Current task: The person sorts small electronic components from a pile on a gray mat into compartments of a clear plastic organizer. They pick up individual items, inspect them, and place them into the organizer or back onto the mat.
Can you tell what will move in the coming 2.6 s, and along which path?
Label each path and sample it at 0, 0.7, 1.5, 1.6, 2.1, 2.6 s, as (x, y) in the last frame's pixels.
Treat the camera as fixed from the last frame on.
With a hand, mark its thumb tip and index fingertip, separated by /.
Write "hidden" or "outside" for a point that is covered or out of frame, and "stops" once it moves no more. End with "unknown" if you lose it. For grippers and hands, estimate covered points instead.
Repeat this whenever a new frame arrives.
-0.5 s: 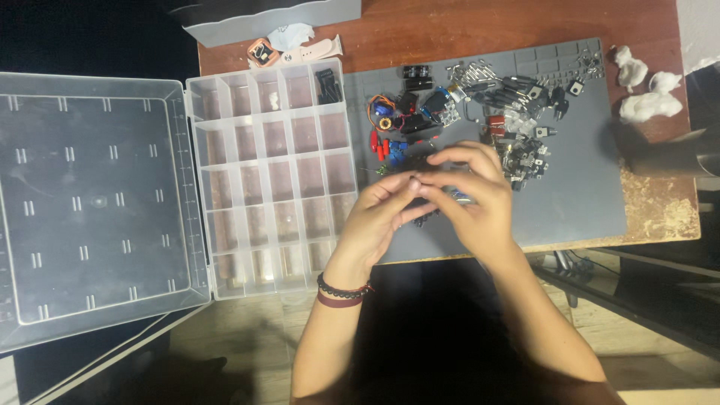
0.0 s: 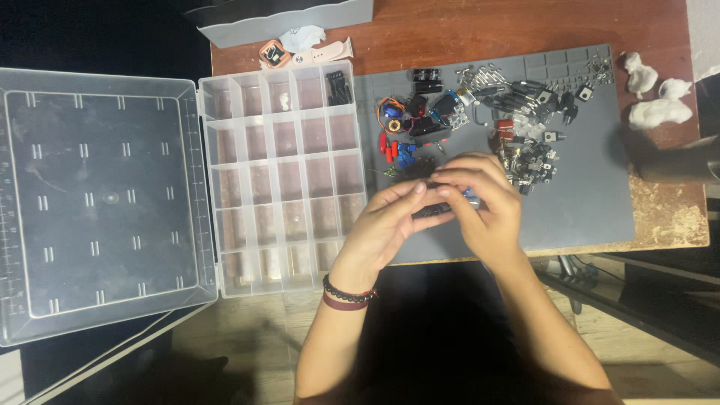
small dark metal component: (432, 185) (438, 186) (441, 181) (442, 182) (452, 187) (442, 182)
left hand: (424, 185)/(446, 180) (434, 186)/(435, 181) (448, 189)/(448, 178) (446, 189)/(444, 176) (459, 204)/(447, 178) (451, 194)/(443, 169)
right hand: (437, 185)/(433, 176) (441, 191)/(440, 179) (444, 182)/(439, 172) (441, 185)/(440, 174) (443, 188)/(453, 184) (443, 185)/(449, 188)

